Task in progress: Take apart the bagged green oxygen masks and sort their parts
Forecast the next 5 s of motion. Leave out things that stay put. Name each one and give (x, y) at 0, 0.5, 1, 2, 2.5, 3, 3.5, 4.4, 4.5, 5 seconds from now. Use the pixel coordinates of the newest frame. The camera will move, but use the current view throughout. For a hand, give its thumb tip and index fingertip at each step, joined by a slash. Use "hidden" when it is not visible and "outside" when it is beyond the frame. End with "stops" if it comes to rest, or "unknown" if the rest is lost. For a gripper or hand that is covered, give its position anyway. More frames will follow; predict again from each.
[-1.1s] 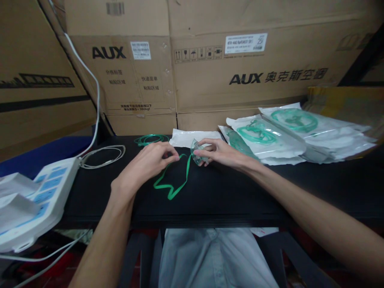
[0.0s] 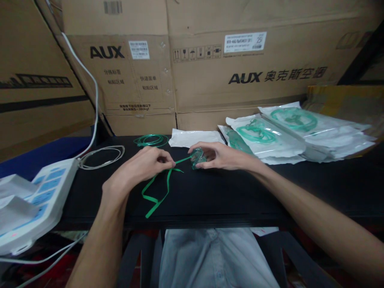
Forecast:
clear green oxygen mask: (199, 157) (196, 161) (197, 162) (204, 152) (203, 153) (195, 158) (192, 153) (196, 149) (196, 149) (199, 147)
green elastic strap: (158, 189) (164, 195) (162, 200) (149, 206) (120, 185) (105, 181) stops
metal nose clip: hidden hidden hidden hidden hidden (192, 159) (190, 150) (192, 145) (192, 146) (194, 142)
left hand: (177, 164)/(175, 166) (185, 161)/(183, 164) (190, 162)/(186, 164) (165, 176)/(162, 170) (124, 166)/(125, 167) (185, 151)/(180, 162) (194, 148)/(191, 153) (194, 148)/(189, 146) (195, 148)/(189, 148) (197, 146)/(195, 150)
right hand: (197, 168)/(189, 155) (196, 170)/(187, 158) (196, 173)/(186, 161) (202, 160)/(195, 149) (201, 161)/(194, 147) (192, 169)/(192, 153) (193, 149)/(185, 144) (194, 147)/(188, 142) (194, 148)/(188, 144) (197, 144)/(192, 138)

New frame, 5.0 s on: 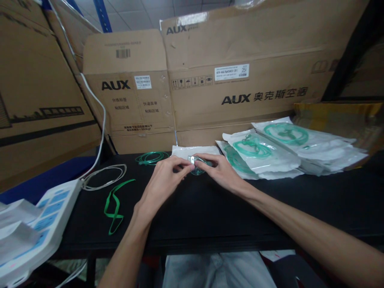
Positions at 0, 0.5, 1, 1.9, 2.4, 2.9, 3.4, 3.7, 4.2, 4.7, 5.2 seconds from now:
clear green oxygen mask: (197, 166) (197, 170) (199, 175) (201, 180) (196, 185) (189, 181) (168, 171) (167, 174) stops
metal nose clip: (193, 161) (192, 161) (194, 165) (185, 179) hidden hidden hidden hidden hidden (154, 207) (154, 207)
white and clear mask bag: (259, 152) (259, 152) (259, 152) (259, 152) (259, 152) (259, 152) (259, 152) (259, 152) (259, 152) (257, 151) (230, 133)
coiled green tubing: (252, 150) (252, 150) (252, 150) (252, 150) (252, 150) (252, 150) (252, 150) (252, 150) (252, 150) (254, 147) (228, 129)
left hand: (195, 166)/(193, 168) (195, 165)/(193, 168) (195, 168)/(191, 163) (188, 186)/(190, 173) (164, 208)/(160, 206) (160, 212)/(160, 208) (156, 212)/(160, 200) (158, 216)/(160, 201) (207, 175)/(206, 177) unknown
right hand: (195, 162)/(191, 157) (195, 164)/(189, 159) (195, 164)/(188, 167) (189, 184)/(187, 179) (193, 190)/(187, 180) (191, 184)/(185, 175) (169, 175)/(167, 166) (169, 175)/(166, 167) (208, 147)/(206, 147) (251, 127)/(248, 136) (260, 104)/(246, 118)

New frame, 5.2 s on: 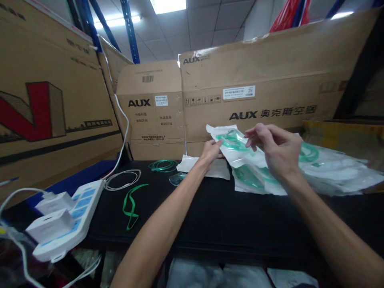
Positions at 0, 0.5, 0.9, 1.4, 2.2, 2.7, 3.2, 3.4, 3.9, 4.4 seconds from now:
white and clear mask bag: (237, 146) (206, 135) (209, 137) (215, 141) (212, 145) (193, 141) (207, 165) (204, 165) stops
coiled green tubing: (235, 143) (206, 134) (211, 139) (217, 144) (222, 152) (255, 149) (272, 135) (266, 136) (253, 143) (254, 146)
clear green oxygen mask: (233, 138) (204, 126) (211, 127) (216, 132) (218, 140) (238, 134) (264, 114) (259, 114) (242, 122) (241, 123)
green elastic strap: hidden hidden hidden hidden hidden (224, 147) (240, 130) (241, 137) (225, 142) (222, 143)
left hand: (223, 141)/(226, 142) (194, 140)/(195, 139) (202, 145)/(202, 142) (212, 152)/(208, 144) (199, 146)/(203, 149) (186, 147)/(187, 148) (201, 155)/(199, 157) (211, 160)/(207, 157) (226, 164)/(212, 162) (225, 177)/(226, 170)
right hand: (259, 126)/(249, 136) (226, 152)/(225, 149) (227, 150)/(225, 148) (227, 148)/(227, 151) (228, 151)/(226, 152) (260, 144)/(256, 146) (277, 135)/(271, 134) (272, 137)/(266, 134) (260, 140)/(254, 139) (258, 140)/(253, 140)

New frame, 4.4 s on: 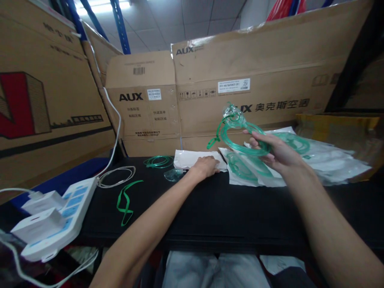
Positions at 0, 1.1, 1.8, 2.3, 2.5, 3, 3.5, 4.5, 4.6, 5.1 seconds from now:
coiled green tubing: (246, 140) (233, 195) (224, 215) (222, 221) (223, 221) (240, 223) stops
clear green oxygen mask: (234, 117) (209, 170) (201, 186) (205, 190) (206, 192) (195, 182) (206, 195) hidden hidden (196, 190)
green elastic strap: (215, 138) (200, 197) (190, 211) (184, 207) (184, 209) hidden hidden (178, 189) stops
left hand: (219, 171)/(220, 164) (181, 182)/(182, 170) (217, 194)/(214, 186) (215, 192)/(215, 194) (215, 191)/(215, 195) (207, 189)/(207, 185) (218, 186)/(214, 185) (235, 212)/(225, 198) (236, 210)/(225, 202) (231, 197)/(234, 193)
right hand: (251, 134)/(246, 134) (232, 179)/(238, 190) (223, 199)/(220, 188) (217, 198)/(216, 199) (218, 196)/(217, 199) (226, 192)/(224, 199) (225, 202)/(218, 196) (249, 209)/(245, 190) (247, 205)/(243, 184) (239, 196)/(243, 197)

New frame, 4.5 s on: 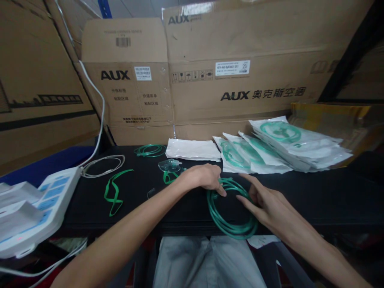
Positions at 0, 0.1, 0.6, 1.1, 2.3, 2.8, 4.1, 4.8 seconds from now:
coiled green tubing: (232, 208) (233, 208) (234, 208) (169, 124) (149, 148) (146, 150) stops
clear green oxygen mask: hidden hidden (189, 178) (189, 178) (189, 178) (189, 181) (200, 161) (202, 160)
green elastic strap: (170, 177) (170, 177) (170, 177) (170, 177) (170, 177) (170, 177) (196, 166) (190, 165)
left hand: (228, 198)/(218, 185) (228, 197)/(218, 189) (224, 184)/(227, 180) (156, 122)/(156, 122) (161, 143)/(157, 140) (174, 162)/(176, 158) (197, 169)/(199, 168) (192, 169)/(192, 169)
right hand: (241, 195)/(238, 177) (239, 191)/(237, 171) (232, 183)/(235, 183) (244, 164)/(241, 161) (223, 174)/(219, 175) (184, 178)/(187, 178) (198, 160)/(196, 157) (200, 163)/(199, 161)

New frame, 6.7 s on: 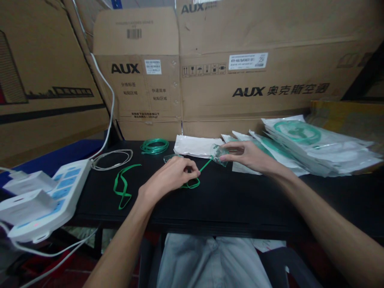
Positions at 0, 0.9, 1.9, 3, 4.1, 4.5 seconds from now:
clear green oxygen mask: (220, 154) (225, 150) (219, 158) (206, 159) (202, 151) (204, 152)
green elastic strap: (195, 177) (192, 179) (152, 165) (128, 175) stops
left hand: (200, 173)/(199, 177) (200, 170)/(200, 173) (163, 149)/(159, 149) (198, 146)/(200, 156) (198, 147)/(201, 151) (199, 149)/(205, 153)
right hand: (220, 161)/(216, 154) (222, 156)/(221, 148) (216, 163)/(215, 157) (207, 165)/(202, 158) (205, 152)/(199, 143) (205, 153)/(202, 142)

